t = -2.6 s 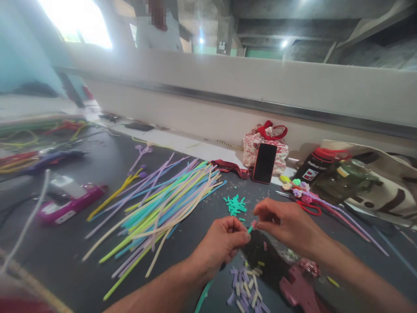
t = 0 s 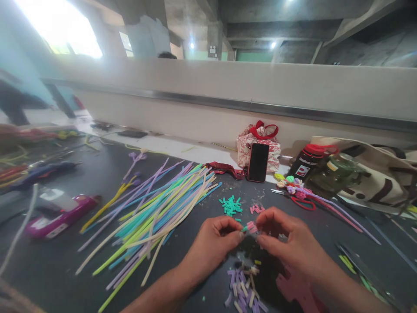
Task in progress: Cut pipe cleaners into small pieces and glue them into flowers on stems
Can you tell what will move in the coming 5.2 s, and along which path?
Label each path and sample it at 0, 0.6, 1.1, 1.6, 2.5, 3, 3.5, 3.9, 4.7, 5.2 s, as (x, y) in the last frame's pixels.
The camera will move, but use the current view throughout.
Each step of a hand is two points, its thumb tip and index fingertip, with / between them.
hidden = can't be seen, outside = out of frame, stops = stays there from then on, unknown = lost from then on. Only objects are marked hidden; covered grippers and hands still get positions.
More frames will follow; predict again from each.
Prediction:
teal pipe cleaner stem with pink bud: (215, 261) (203, 271) (204, 268) (207, 261) (195, 274) (196, 278) (198, 279) (199, 281) (205, 289) (203, 270)
left hand: (246, 237)/(246, 239) (242, 234)/(241, 239) (240, 231)/(240, 233) (241, 222)/(236, 231) (239, 240)/(236, 240) (244, 246)/(240, 247) (246, 248)/(240, 249) (245, 249)/(239, 254) (242, 245)/(240, 247) (242, 237)/(237, 242)
right hand: (262, 238)/(258, 232) (260, 221)/(255, 228) (247, 234)/(246, 228) (243, 230)/(239, 230) (254, 238)/(245, 243) (252, 243)/(249, 252) (251, 243)/(249, 252) (251, 244)/(250, 253) (249, 237)/(247, 246) (257, 250)/(243, 225)

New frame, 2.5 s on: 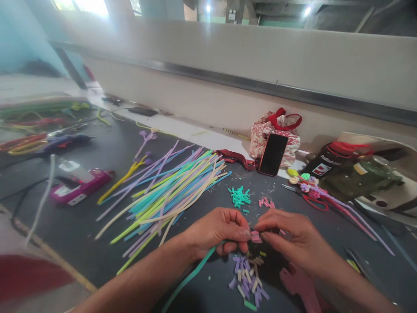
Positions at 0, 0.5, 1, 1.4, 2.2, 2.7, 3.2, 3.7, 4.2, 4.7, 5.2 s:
teal pipe cleaner stem with pink bud: (205, 260) (205, 264) (206, 265) (207, 267) (211, 272) (212, 258) (214, 259) (219, 259) (216, 256) (212, 256) (209, 257)
left hand: (251, 235)/(246, 234) (256, 243)/(250, 241) (257, 244)/(250, 243) (257, 246)/(249, 248) (251, 239)/(249, 240) (254, 232)/(247, 236) (257, 238)/(246, 240) (258, 237)/(249, 241) (253, 236)/(248, 237) (250, 232)/(245, 232) (249, 231)/(245, 233)
right hand: (266, 235)/(256, 239) (263, 239)/(259, 248) (262, 239)/(259, 247) (261, 240)/(260, 248) (258, 231)/(255, 239) (268, 246)/(255, 221) (259, 246)/(253, 241) (260, 242)/(258, 243) (263, 247)/(255, 230) (266, 236)/(264, 237) (264, 238)/(263, 242)

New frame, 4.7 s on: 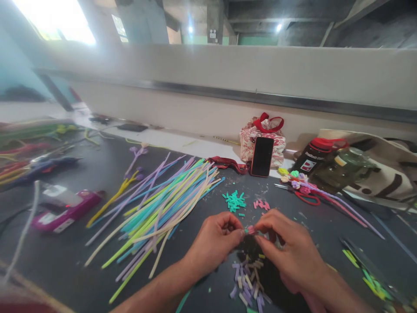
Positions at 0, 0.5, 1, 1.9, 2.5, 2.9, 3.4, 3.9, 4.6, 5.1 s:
left hand: (245, 234)/(241, 235) (243, 234)/(240, 237) (237, 223)/(235, 220) (247, 224)/(241, 227) (245, 231)/(244, 234) (246, 232)/(246, 235) (250, 232)/(244, 234) (244, 227)/(242, 226) (242, 227)/(243, 230) (241, 231)/(244, 232)
right hand: (260, 236)/(258, 238) (258, 238)/(258, 243) (261, 234)/(265, 245) (253, 231)/(252, 234) (253, 230)/(251, 237) (251, 231)/(253, 240) (256, 228)/(258, 240) (263, 228)/(262, 238) (258, 231)/(257, 240) (255, 231)/(255, 240)

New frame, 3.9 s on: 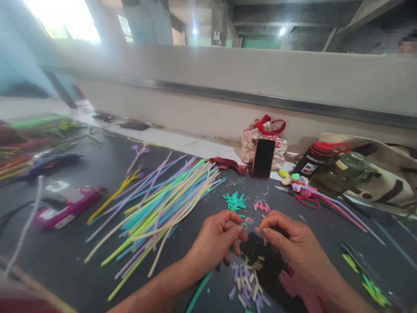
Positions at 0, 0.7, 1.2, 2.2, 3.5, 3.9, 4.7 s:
teal pipe cleaner stem with pink bud: (216, 265) (209, 266) (208, 269) (207, 270) (213, 268) (216, 261) (219, 263)
small pink pipe cleaner piece: (257, 230) (251, 232) (249, 231) (248, 231) hidden hidden hidden
left hand: (245, 228)/(243, 227) (243, 228)/(244, 231) (241, 231)/(245, 233) (245, 231)/(245, 238) (252, 240)/(244, 244) (248, 234)/(238, 238) (245, 229)/(241, 235)
right hand: (263, 229)/(263, 240) (259, 232)/(258, 242) (256, 232)/(255, 241) (256, 231)/(256, 240) (262, 235)/(254, 240) (260, 236)/(250, 232) (258, 234)/(252, 227)

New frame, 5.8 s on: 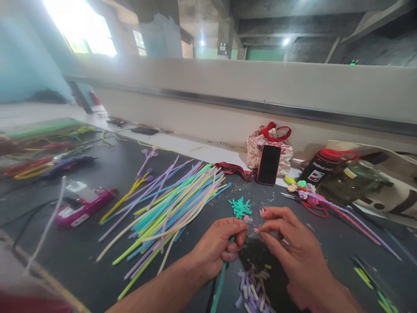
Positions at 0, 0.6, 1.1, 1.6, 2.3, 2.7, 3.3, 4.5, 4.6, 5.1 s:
teal pipe cleaner stem with pink bud: (225, 265) (226, 264) (226, 264) (227, 264) (226, 270) (225, 271) (223, 276) (221, 277) (222, 276) (225, 271)
small pink pipe cleaner piece: (256, 230) (253, 229) (252, 229) (253, 229) (257, 235) (256, 234) (256, 234) (258, 239) (258, 237) hidden
left hand: (248, 227)/(246, 234) (253, 228)/(243, 235) (253, 228)/(245, 236) (253, 230)/(245, 237) (248, 238)/(249, 246) (248, 242)/(250, 249) (250, 245)/(253, 256) (257, 235)/(255, 259) (258, 234)/(256, 259) (248, 240)/(251, 252)
right hand: (265, 232)/(260, 235) (255, 230)/(255, 237) (255, 232)/(250, 233) (257, 232)/(257, 237) (265, 233)/(261, 239) (265, 232)/(260, 239) (266, 234)/(261, 240) (263, 237)/(268, 251) (264, 232)/(268, 248) (257, 247)/(246, 217)

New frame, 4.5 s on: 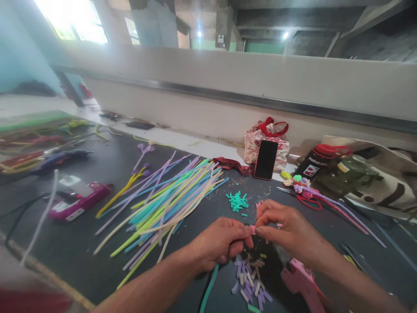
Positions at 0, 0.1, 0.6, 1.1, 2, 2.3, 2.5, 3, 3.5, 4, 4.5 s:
teal pipe cleaner stem with pink bud: (218, 265) (218, 264) (222, 259) (223, 255) (219, 255) (218, 256) (217, 257) (222, 252) stops
small pink pipe cleaner piece: (253, 230) (254, 228) hidden hidden hidden hidden hidden (251, 219) (247, 222) (249, 225) (250, 225)
left hand: (253, 226)/(251, 249) (254, 225)/(251, 248) (244, 231)/(247, 242) (250, 230)/(251, 247) (247, 227)/(247, 233) (251, 226)/(246, 235) (252, 224)/(247, 234) (245, 219)/(241, 225) (249, 223)/(244, 226) (252, 226)/(245, 231) (253, 226)/(244, 230)
right hand: (259, 228)/(263, 241) (260, 222)/(263, 238) (253, 237)/(242, 209) (253, 233)/(242, 208) (261, 220)/(257, 220) (257, 222)/(255, 222) (256, 222)/(253, 224) (260, 221)/(258, 229) (251, 221)/(251, 228) (250, 226)/(253, 234) (252, 223)/(254, 230)

